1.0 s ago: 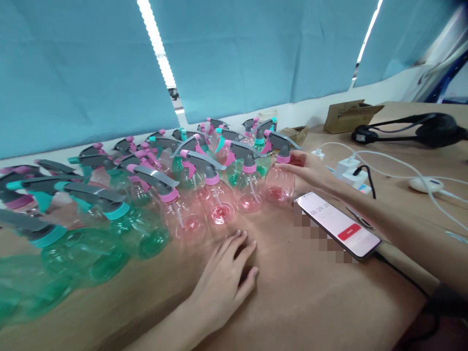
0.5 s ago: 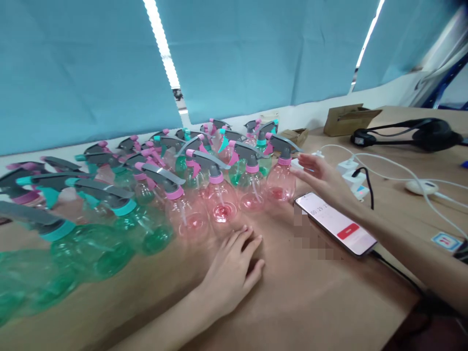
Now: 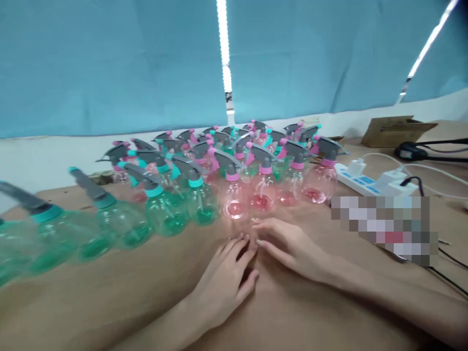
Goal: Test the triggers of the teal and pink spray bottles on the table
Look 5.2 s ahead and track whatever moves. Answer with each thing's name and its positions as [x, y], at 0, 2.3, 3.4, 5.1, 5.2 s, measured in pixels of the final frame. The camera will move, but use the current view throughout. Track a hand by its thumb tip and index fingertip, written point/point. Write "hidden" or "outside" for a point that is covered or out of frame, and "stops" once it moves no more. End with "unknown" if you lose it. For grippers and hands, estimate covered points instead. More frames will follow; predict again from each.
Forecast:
teal spray bottle: hidden outside [273, 239] [261, 226] [261, 226]
right hand: [264, 243]/[254, 232] outside [253, 217]/[253, 205] [248, 216]/[239, 213] [246, 215]/[237, 219]

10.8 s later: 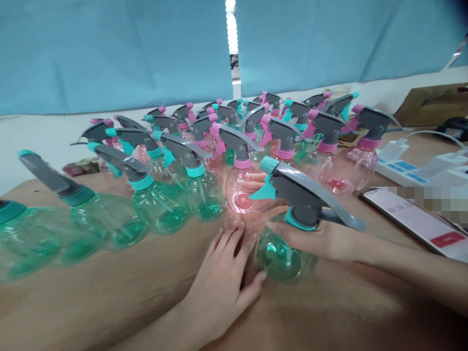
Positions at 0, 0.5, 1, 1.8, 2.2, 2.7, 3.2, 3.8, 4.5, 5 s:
teal spray bottle: [292, 234] [291, 234] [291, 234] [291, 234] [291, 234] [291, 234] [292, 234] [291, 235] [296, 235] [302, 240]
left hand: [260, 273]/[256, 239] [261, 274]/[256, 239] [260, 274]/[257, 238] [260, 274]/[257, 239] [260, 274]/[257, 240] [261, 274]/[257, 239] [260, 274]/[256, 238] [260, 274]/[256, 239] [260, 274]/[257, 240] [267, 285]/[265, 238]
right hand: [269, 223]/[242, 197] [271, 223]/[254, 221] [275, 226]/[255, 215] unknown

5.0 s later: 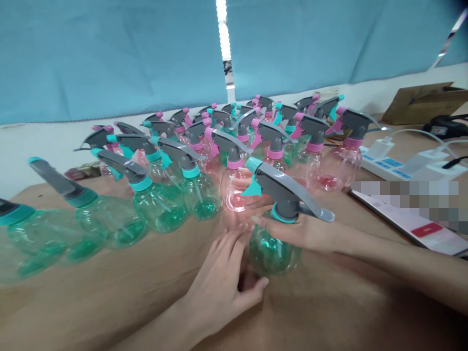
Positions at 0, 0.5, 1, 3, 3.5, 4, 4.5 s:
teal spray bottle: [278, 229] [262, 249] [198, 309] outside outside stops
teal spray bottle: [22, 254] [22, 254] [22, 254] [12, 263] outside [184, 341] [244, 283]
left hand: [259, 277]/[256, 234] [266, 297]/[248, 232] outside/[159, 312] outside outside outside/[187, 286] [270, 338]/[243, 235]
right hand: [255, 218]/[231, 187] [219, 264]/[218, 240] outside/[60, 333] outside unknown

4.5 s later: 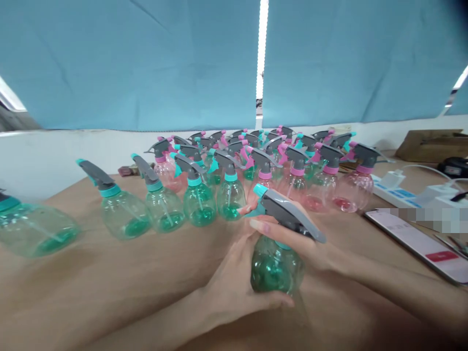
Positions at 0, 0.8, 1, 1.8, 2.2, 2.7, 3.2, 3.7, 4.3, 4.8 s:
teal spray bottle: [278, 254] [287, 224] [284, 221] [282, 219] [283, 220] [286, 222] [286, 221] [285, 220] [286, 220] [286, 224]
left hand: [296, 307]/[274, 225] [256, 277]/[256, 242] [255, 277]/[255, 244] [256, 274]/[257, 243] stops
right hand: [254, 224]/[253, 219] [275, 200]/[285, 212] [272, 200]/[261, 201] [270, 201]/[257, 188] [271, 202]/[259, 199] [274, 200]/[285, 208] [274, 199]/[274, 207] [270, 202]/[260, 196] [267, 213]/[259, 194] [270, 218]/[255, 193]

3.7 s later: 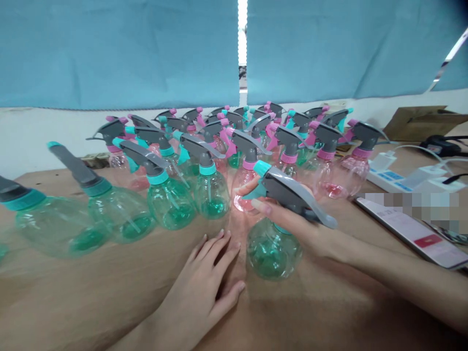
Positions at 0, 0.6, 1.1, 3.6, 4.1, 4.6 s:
right hand: [255, 208]/[243, 198] [253, 221]/[241, 196] [256, 224]/[236, 193] [263, 228]/[246, 225] [271, 227]/[267, 232] unknown

